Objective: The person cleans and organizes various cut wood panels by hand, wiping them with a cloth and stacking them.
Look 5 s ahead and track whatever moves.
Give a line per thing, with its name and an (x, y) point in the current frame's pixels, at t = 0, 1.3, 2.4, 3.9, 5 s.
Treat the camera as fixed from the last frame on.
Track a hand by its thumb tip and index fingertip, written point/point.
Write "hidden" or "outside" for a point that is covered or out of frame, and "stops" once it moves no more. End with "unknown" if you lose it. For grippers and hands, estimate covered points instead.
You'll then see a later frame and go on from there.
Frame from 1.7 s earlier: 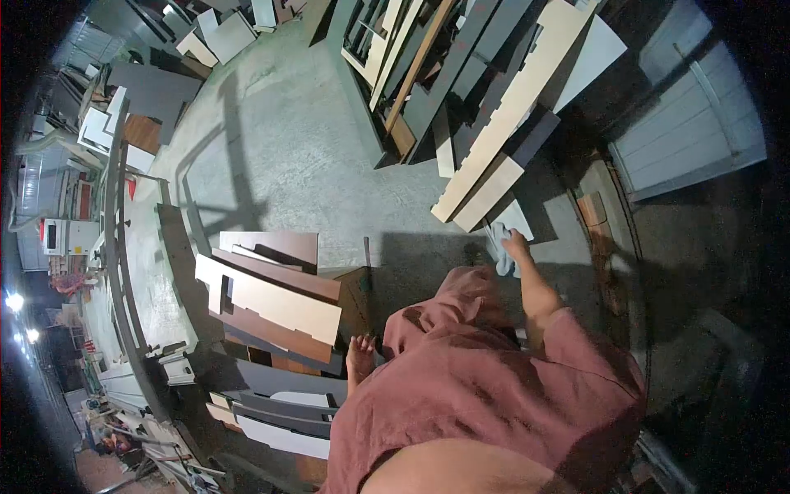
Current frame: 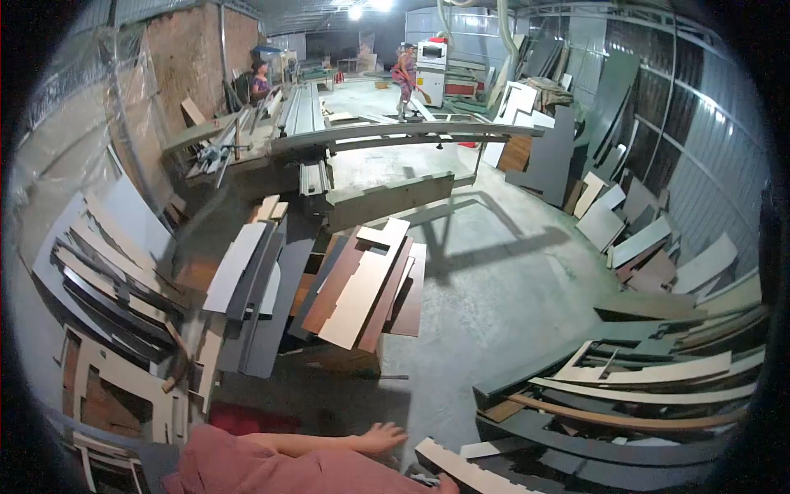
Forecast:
light blue-grey cloth: (427, 480) (411, 413) (462, 462) (474, 417) (477, 441)
pale wood panel with brown back: hidden (396, 424) (407, 409) (410, 389) (504, 369)
left hand: (392, 455)/(406, 434) (379, 435)/(381, 425) (351, 396)/(354, 390) (357, 390)/(360, 380) (366, 396)/(353, 380)
right hand: (436, 483)/(439, 472) (421, 421)/(425, 404) (467, 447)/(471, 445) (486, 405)/(486, 411) (495, 407)/(500, 396)

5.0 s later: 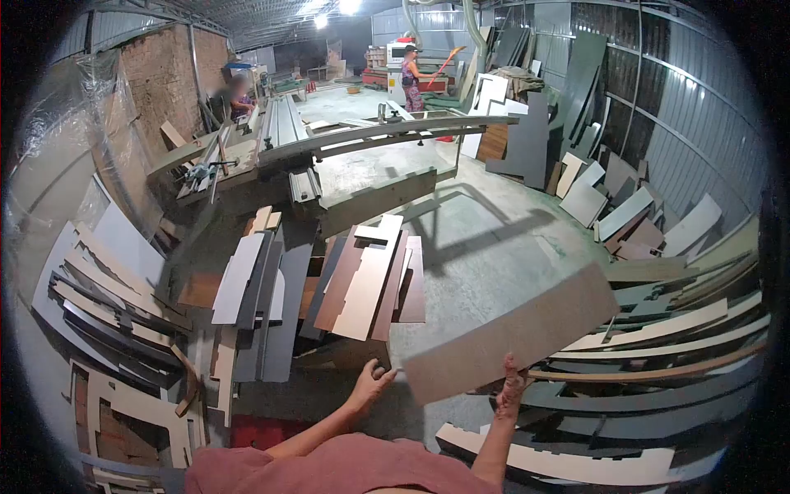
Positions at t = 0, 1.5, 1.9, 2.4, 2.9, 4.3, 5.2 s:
light blue-grey cloth: (504, 395) (455, 378) (491, 372) (432, 379) (402, 373) (379, 303) (369, 476)
pale wood panel with brown back: (512, 336) (400, 302) (390, 318) (395, 315) (410, 335) (372, 279) (373, 278)
left hand: (395, 370)/(377, 361) (366, 310)/(378, 305) (342, 312)/(357, 308) (353, 294)/(384, 290) (377, 329)/(390, 323) (340, 305)/(339, 301) (355, 290)/(346, 283)
right hand: (514, 359)/(515, 351) (414, 383)/(419, 367) (488, 381)/(486, 375) (403, 408)/(400, 397) (385, 407)/(379, 389) (378, 282)/(387, 284) (353, 478)/(361, 485)

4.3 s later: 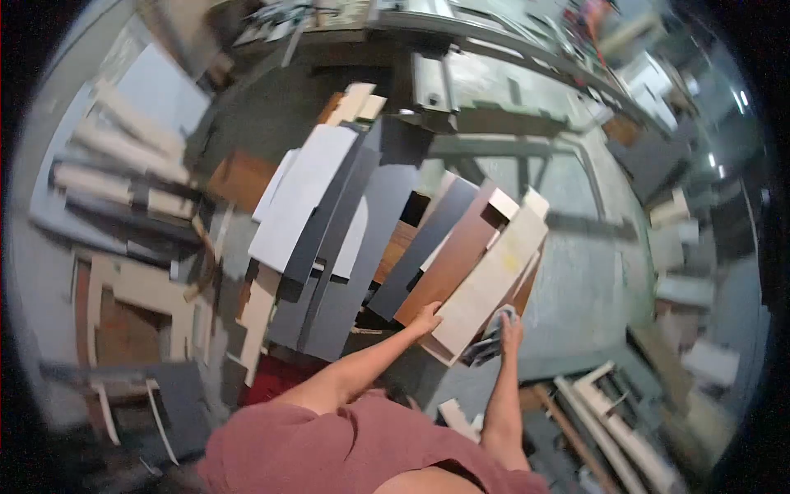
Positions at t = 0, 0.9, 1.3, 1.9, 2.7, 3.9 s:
light blue-grey cloth: (490, 337) (376, 455) (420, 467) (503, 445) (483, 461) outside
long dark grey panel: hidden (463, 482) (463, 482) (463, 482) (463, 482) (476, 456)
left hand: (443, 317)/(442, 304) (473, 312)/(464, 292) (519, 387)/(520, 377) (398, 410)/(389, 407) (464, 423)/(454, 419) (523, 491)/(530, 471)
right hand: (503, 314)/(509, 315) (362, 455)/(365, 459) (428, 466)/(428, 472) (514, 446)/(513, 450) (494, 467)/(485, 466) (510, 488)/(520, 478)

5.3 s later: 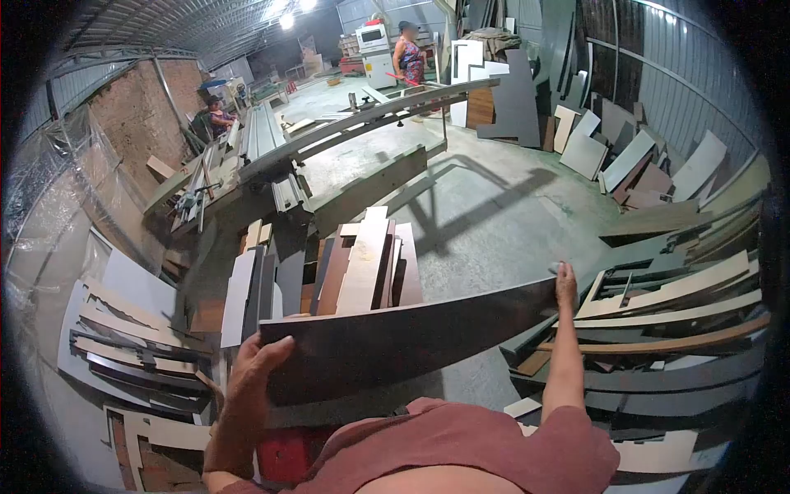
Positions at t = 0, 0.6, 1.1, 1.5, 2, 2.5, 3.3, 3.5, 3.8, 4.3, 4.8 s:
light blue-grey cloth: (558, 272) (480, 310) (508, 291) (529, 348) (516, 330) (461, 329) (490, 312) (534, 314) (538, 324) (402, 297) (327, 259)
long dark grey panel: (413, 342) (429, 318) (438, 314) (420, 347) (441, 327) (483, 273) (379, 312) (357, 315) (367, 325) (373, 319) (403, 335)
left hand: (290, 338)/(300, 329) (357, 316)/(360, 313) (351, 320)/(354, 322) (321, 353)/(329, 347) (345, 342)/(350, 338) (338, 330)/(348, 324) (338, 315)/(349, 307) (321, 319)/(332, 313) (339, 326)/(349, 320) (389, 337)/(395, 334) (417, 354)/(420, 351)
right hand: (561, 265)/(562, 261) (492, 312)/(485, 302) (506, 286)/(506, 274) (557, 293)/(558, 292) (543, 310)/(529, 300) (479, 289)/(469, 282) (460, 337)/(452, 324) (518, 313)/(518, 301) (541, 291)/(540, 287) (387, 324)/(372, 307) (331, 257)/(329, 245)

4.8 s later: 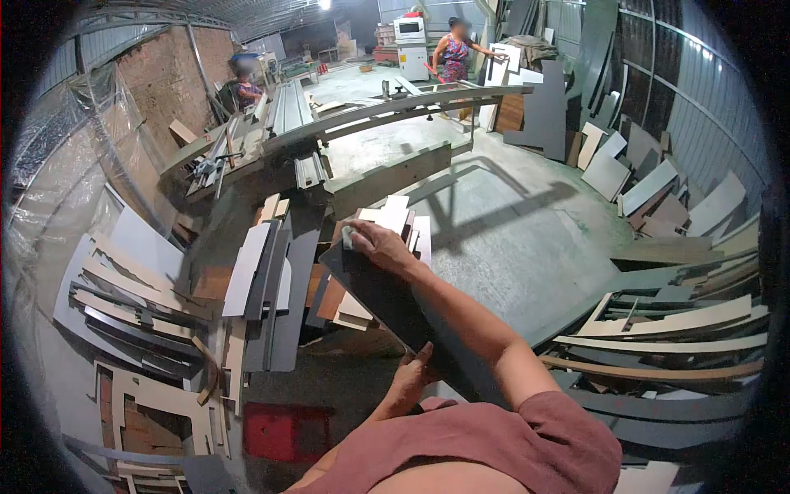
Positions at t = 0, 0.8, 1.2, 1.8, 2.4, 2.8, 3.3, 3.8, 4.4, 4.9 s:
light blue-grey cloth: (351, 237) (524, 372) (386, 379) (329, 297) (319, 283) (312, 273) (310, 333) (320, 359) (292, 425) (293, 447)
long dark grey panel: (417, 324) (323, 370) (349, 365) (326, 311) (316, 298) (319, 291) stops
left hand: (428, 345)/(430, 343) (271, 379)/(285, 367) (304, 378)/(319, 369) (243, 392)/(257, 387) (266, 343)/(273, 356) (285, 347)/(291, 362) (282, 348)/(291, 356) (347, 470)/(351, 475) outside outside
right hand: (355, 236)/(354, 224) (526, 368)/(523, 361) (383, 344)/(381, 351) (317, 269)/(317, 278) (308, 262)/(311, 270) (302, 256)/(308, 263) (301, 305)/(302, 319) (300, 344)/(304, 350) (271, 422)/(275, 424) (280, 443)/(281, 434)

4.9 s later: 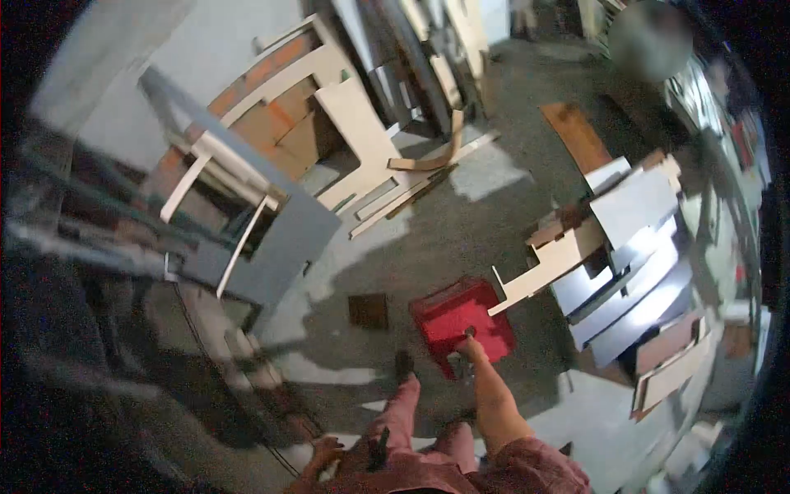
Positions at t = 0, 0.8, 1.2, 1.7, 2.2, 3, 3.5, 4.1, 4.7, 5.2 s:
light blue-grey cloth: (460, 364) (488, 459) (470, 459) (443, 439) (466, 185) (548, 34) (618, 9) (639, 23) hidden hidden
red plastic stool: (464, 326) (486, 423) (488, 436) (490, 425) stops
left hand: (325, 435)/(334, 434) (333, 409)/(330, 406) (343, 413)/(342, 408) (368, 373)/(368, 375) (329, 212)/(332, 217) (549, 39)/(545, 41) (618, 8)/(616, 6) (612, 65)/(612, 75) unknown
right hand: (456, 348)/(464, 337) (477, 431)/(482, 435) (479, 440)/(479, 446) (451, 428)/(446, 407) (486, 188)/(470, 186) (586, 30)/(573, 36) (622, 81)/(617, 91) (523, 112)/(516, 114) (520, 132)/(514, 133) (396, 125)/(396, 132)

